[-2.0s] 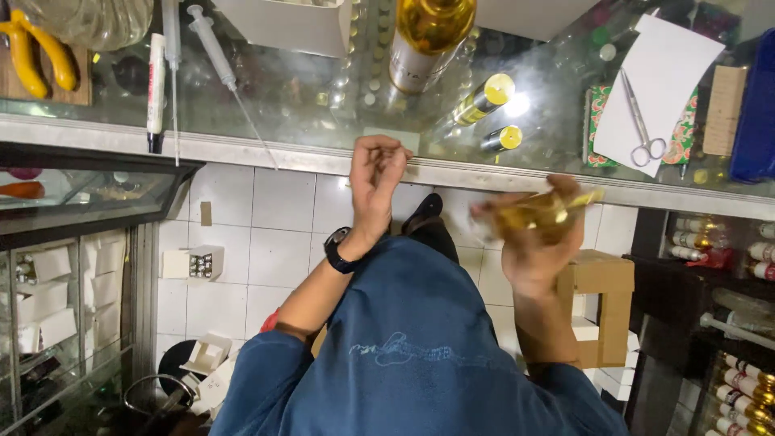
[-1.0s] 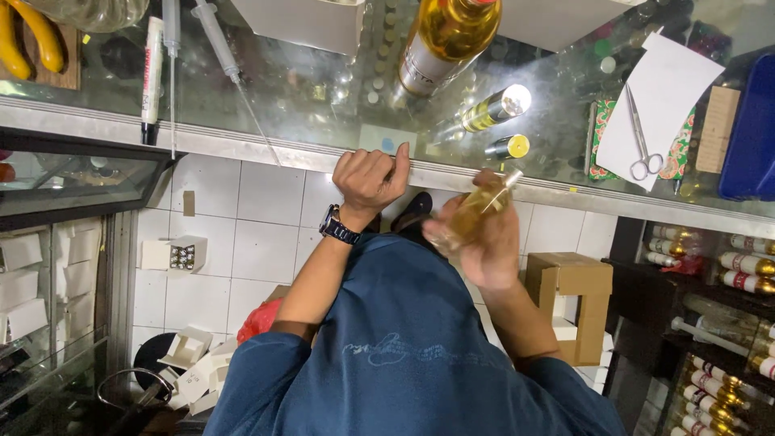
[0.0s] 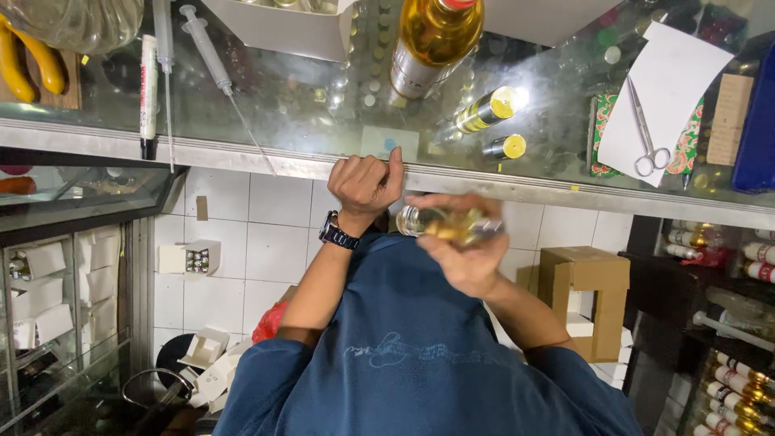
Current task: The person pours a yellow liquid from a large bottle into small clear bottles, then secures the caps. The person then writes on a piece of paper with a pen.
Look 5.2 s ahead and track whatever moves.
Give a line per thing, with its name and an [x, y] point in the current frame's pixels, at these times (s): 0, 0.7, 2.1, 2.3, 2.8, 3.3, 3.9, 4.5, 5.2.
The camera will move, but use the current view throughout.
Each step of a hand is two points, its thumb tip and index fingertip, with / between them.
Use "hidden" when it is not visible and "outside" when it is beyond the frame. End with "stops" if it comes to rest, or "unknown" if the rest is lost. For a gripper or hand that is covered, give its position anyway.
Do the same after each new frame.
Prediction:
small clear perfume bottle: [448, 224] [460, 214] [599, 221] [614, 213] [618, 206] [557, 210] [578, 114] [544, 93] [525, 82]
shiny metal perfume cap: [506, 148] [506, 148] [506, 148] [509, 149] [573, 172] [566, 202] [587, 98] [551, 96] [539, 69]
left hand: [397, 149]/[385, 179] [400, 150]/[387, 181] [539, 174]/[570, 152] [531, 167]/[560, 135] [604, 183]/[628, 156] [577, 212]/[605, 167] [454, 169]/[426, 136] [411, 125]/[392, 98] [508, 17]/outside
right hand: [428, 231]/[448, 187] [477, 204]/[445, 187] [600, 215]/[553, 224] [611, 204]/[563, 217] [608, 203]/[569, 214] [549, 205]/[524, 200] [553, 142]/[555, 104] [504, 121]/[522, 77] outside

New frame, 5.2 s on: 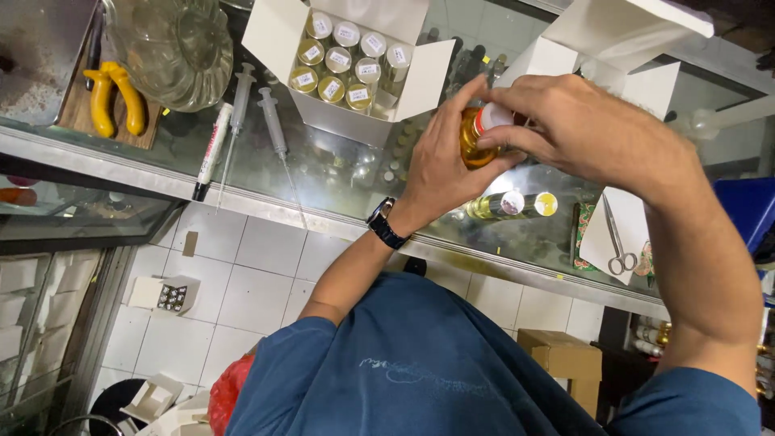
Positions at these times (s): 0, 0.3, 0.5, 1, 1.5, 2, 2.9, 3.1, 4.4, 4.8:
white bottle cap with red ring: [495, 120] [489, 123] [485, 125] [491, 120] [489, 120] [488, 123] hidden hidden [488, 170] [488, 170]
left hand: [519, 160]/[477, 80] [513, 156]/[473, 83] [502, 155]/[471, 86] [502, 154]/[473, 86] [500, 154]/[472, 88] [504, 155]/[473, 89] [504, 168]/[475, 101] [500, 170]/[471, 99] [507, 195]/[467, 120] [592, 340]/[592, 302]
right hand: [483, 142]/[492, 117] [523, 135]/[485, 142] [476, 143]/[493, 118] [467, 144]/[523, 117] [475, 149]/[475, 85] [481, 143]/[497, 122] [460, 125]/[478, 118] [458, 117]/[488, 114] [633, 168]/[654, 182] [615, 264]/[641, 271]

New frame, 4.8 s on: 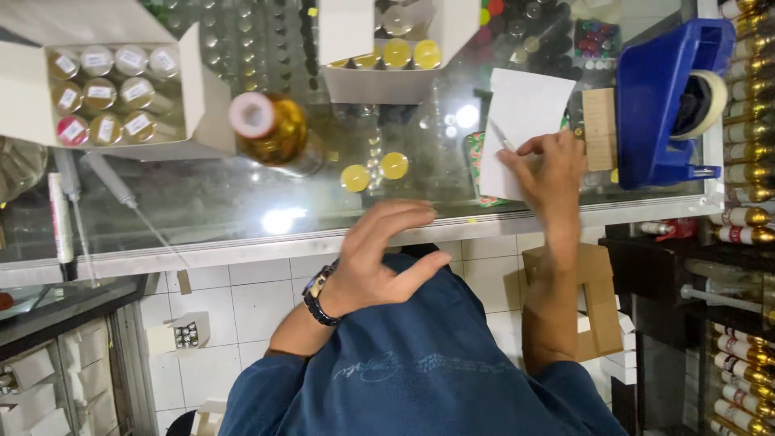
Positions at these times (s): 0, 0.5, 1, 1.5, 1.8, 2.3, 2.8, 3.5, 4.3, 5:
small steel scissors: [507, 143] [552, 95] [546, 73] [545, 71] [545, 88] stops
white paper sheet: [523, 127] [515, 134] [496, 135] [474, 167] [442, 173] [436, 185] [436, 176] [442, 156] stops
green patterned notebook: [515, 163] [515, 163] [509, 149] [489, 155] [449, 160] [403, 166] [395, 170] stops
black pen: hidden hidden [529, 142] [529, 142] [529, 142] [601, 217] [484, 203] [475, 193] [471, 219] [469, 208]
left hand: [448, 253]/[425, 216] [514, 172]/[492, 128] [523, 171]/[474, 115] [481, 207]/[456, 151] [404, 220]/[396, 211] [403, 267]/[387, 218] [400, 250]/[387, 210] [386, 233]/[370, 193] [369, 224]/[368, 196] [361, 220]/[365, 192]
right hand: [499, 155]/[526, 151] [563, 125]/[566, 100] [566, 90]/[572, 70] [561, 92]/[568, 70] [518, 163]/[539, 159] [518, 215]/[533, 214] [401, 185]/[410, 179] [382, 180]/[395, 169] [375, 189]/[386, 181] [372, 184]/[387, 175]

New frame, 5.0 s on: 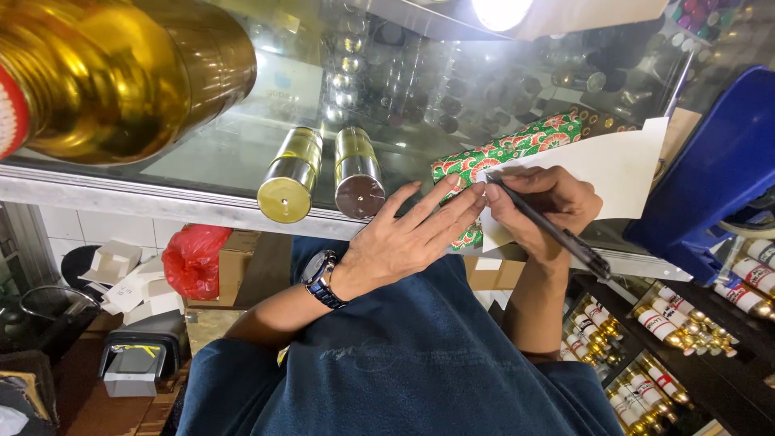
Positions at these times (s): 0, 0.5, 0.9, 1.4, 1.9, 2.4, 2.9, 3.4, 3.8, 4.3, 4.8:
right hand: [486, 189]/[510, 186] [480, 181]/[500, 194] [476, 177]/[496, 194] [479, 179]/[499, 193] [477, 178]/[501, 197] [480, 175]/[503, 197] [486, 174]/[508, 193] stops

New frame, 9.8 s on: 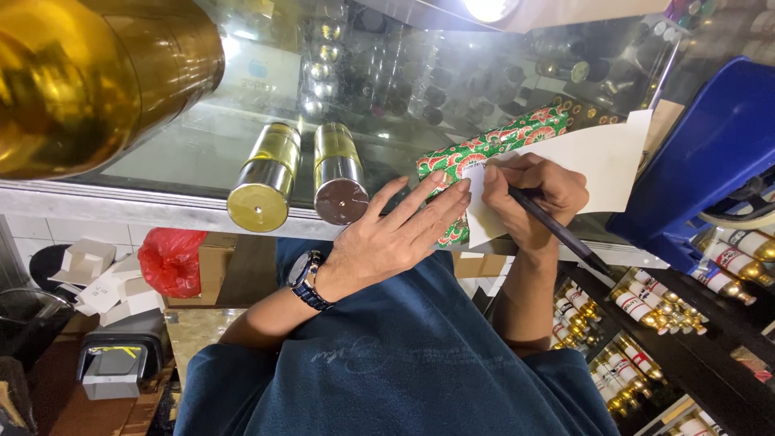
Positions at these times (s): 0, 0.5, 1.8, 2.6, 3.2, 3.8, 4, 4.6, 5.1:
black pen: [553, 224] [556, 224] [530, 235] [531, 228] [535, 229] [533, 225] stops
left hand: [445, 230]/[467, 198] [444, 228]/[467, 197] [441, 227]/[460, 199] [433, 216]/[454, 198] stops
right hand: [482, 165]/[511, 187] [486, 164]/[510, 182] [477, 186]/[500, 185] [466, 178]/[487, 186] [472, 181]/[493, 185] [472, 183]/[492, 182] [468, 179]/[491, 184] [471, 171]/[493, 185] [476, 170]/[498, 182]

